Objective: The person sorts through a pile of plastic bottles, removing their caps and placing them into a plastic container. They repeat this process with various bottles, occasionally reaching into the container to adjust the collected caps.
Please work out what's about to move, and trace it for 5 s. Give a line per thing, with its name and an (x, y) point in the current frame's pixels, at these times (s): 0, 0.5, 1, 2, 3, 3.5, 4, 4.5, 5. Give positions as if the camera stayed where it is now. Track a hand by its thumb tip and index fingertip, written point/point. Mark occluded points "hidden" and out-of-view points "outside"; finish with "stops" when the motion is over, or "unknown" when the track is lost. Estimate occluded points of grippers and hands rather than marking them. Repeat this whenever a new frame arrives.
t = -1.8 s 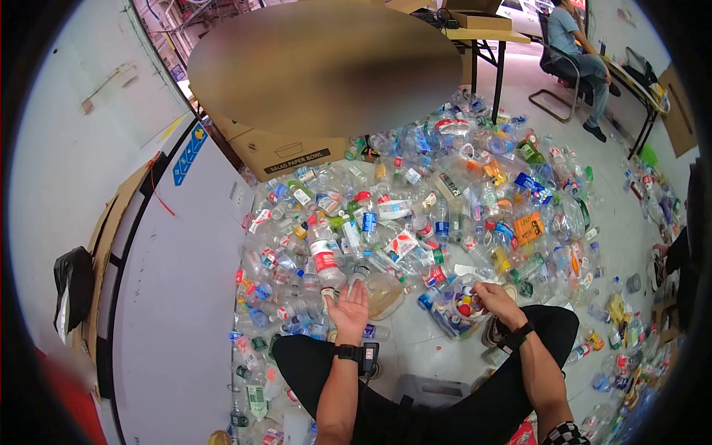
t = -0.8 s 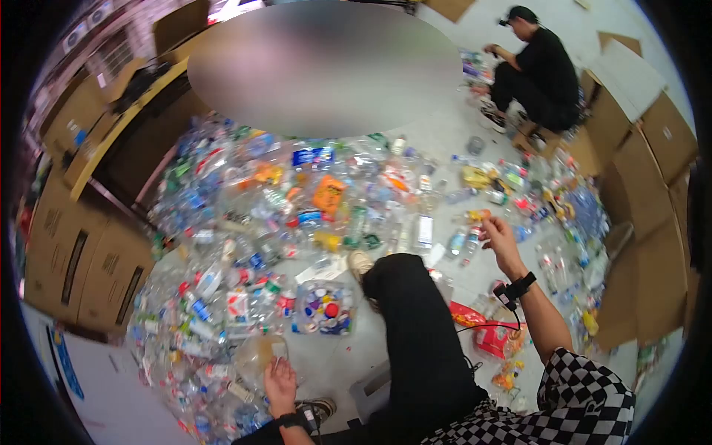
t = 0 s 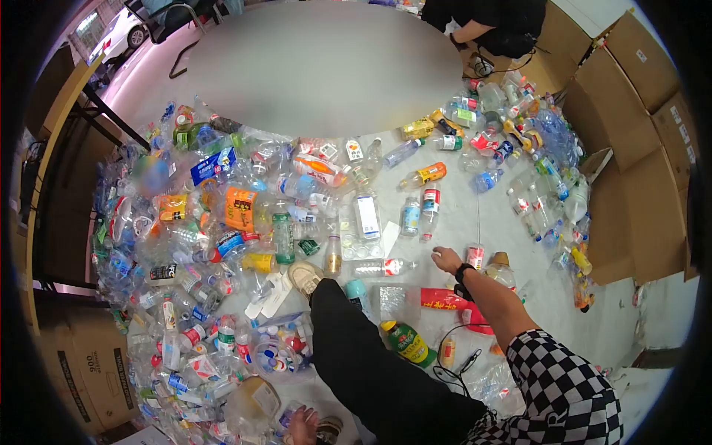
clear bottle with red label and red neck ring: (429, 209) (429, 209) (428, 232) outside (202, 429) (208, 429) (228, 428) (234, 425) (237, 425)
white bottle cap with green logo: hidden hidden hidden hidden hidden hidden (224, 388) (217, 412) (224, 409)
left hand: (302, 414)/(303, 408) (316, 407)/(322, 404) (316, 410)/(321, 408) outside/(221, 431) (219, 435)/(200, 426) (224, 435)/(203, 427) (244, 439)/(218, 425) (249, 440)/(224, 421) (250, 438)/(227, 420)
right hand: (433, 255)/(433, 249) (421, 242)/(421, 231) (415, 272)/(415, 261) outside/(217, 434) (303, 364)/(293, 358) (291, 359)/(286, 357) (233, 403)/(227, 387) (225, 419)/(212, 407) (231, 417)/(223, 404)

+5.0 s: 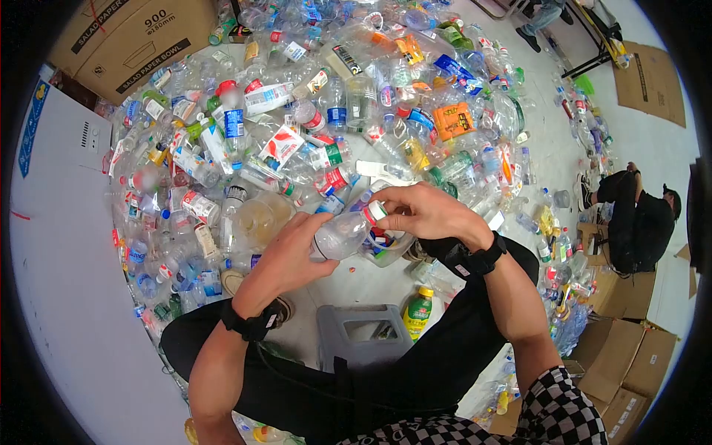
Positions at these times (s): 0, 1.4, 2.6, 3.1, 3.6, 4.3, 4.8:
clear bottle with red label and red neck ring: (342, 235) (327, 222) (199, 191) (205, 199) stops
left hand: (332, 262)/(329, 217) (323, 247)/(320, 204) (233, 199)/(229, 155) (262, 219)/(248, 185) (278, 221)/(265, 195) (280, 217)/(271, 194) (314, 262)/(314, 234)
right hand: (381, 225)/(374, 204) (369, 203)/(371, 199) (369, 200)/(376, 205) (376, 199)/(383, 202) (384, 220)/(386, 217) (380, 233)/(378, 227) (535, 196)/(531, 194)

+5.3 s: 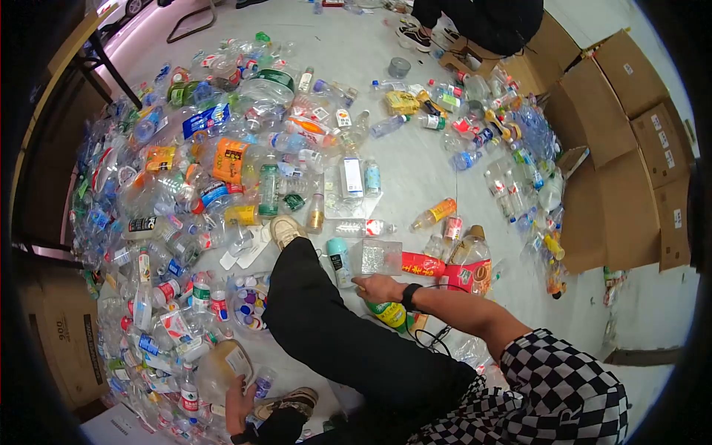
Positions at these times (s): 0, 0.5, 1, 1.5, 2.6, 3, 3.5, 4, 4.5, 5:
ribbed clear bottle with red and white barcode label: (364, 228) (364, 228) (348, 220) (330, 210) (186, 412) (179, 403) (179, 395) (178, 394) (179, 391) (197, 380)
left hand: (253, 388)/(242, 376) (247, 395)/(239, 386) (252, 392)/(246, 385) (240, 382)/(229, 372) (185, 415)/(181, 404) (178, 409)/(176, 400) (180, 402)/(179, 394) (180, 402)/(178, 393) (181, 399)/(180, 390) (211, 394)/(194, 383)
right hand: (360, 292)/(355, 281) (360, 236)/(366, 243) (349, 234)/(349, 229) (338, 224)/(328, 202) (267, 310)/(269, 306) (270, 311)/(260, 307) (272, 311)/(263, 310) (271, 316)/(265, 314) (266, 316)/(259, 309) (218, 325)/(234, 311)

